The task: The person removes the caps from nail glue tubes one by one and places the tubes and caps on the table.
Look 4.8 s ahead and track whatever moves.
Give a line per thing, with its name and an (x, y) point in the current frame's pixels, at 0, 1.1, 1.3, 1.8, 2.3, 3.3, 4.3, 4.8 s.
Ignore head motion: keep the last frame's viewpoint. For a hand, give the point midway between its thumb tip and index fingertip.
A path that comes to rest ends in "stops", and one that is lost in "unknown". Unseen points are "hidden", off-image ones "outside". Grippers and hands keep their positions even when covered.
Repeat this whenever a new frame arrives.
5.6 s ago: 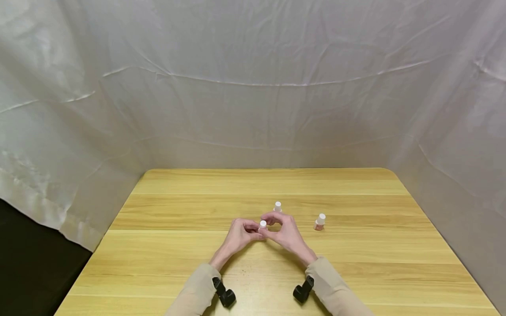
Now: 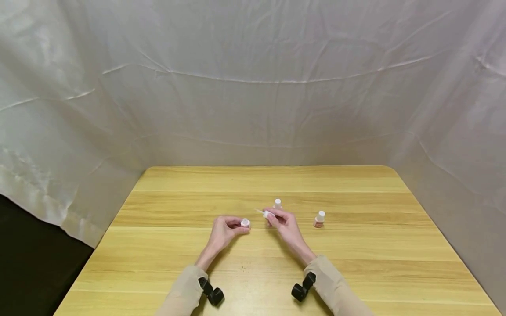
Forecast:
small white nail glue bottle: (245, 224) (236, 218) (234, 216) (232, 214) (229, 213) stops
white glue cap with brush: (266, 214) (255, 213) (252, 212) (246, 212) (242, 212) stops
left hand: (250, 227) (240, 220) (239, 218) (237, 216) (234, 214) (231, 211) stops
right hand: (268, 213) (256, 213) (254, 212) (247, 213) (243, 214) stops

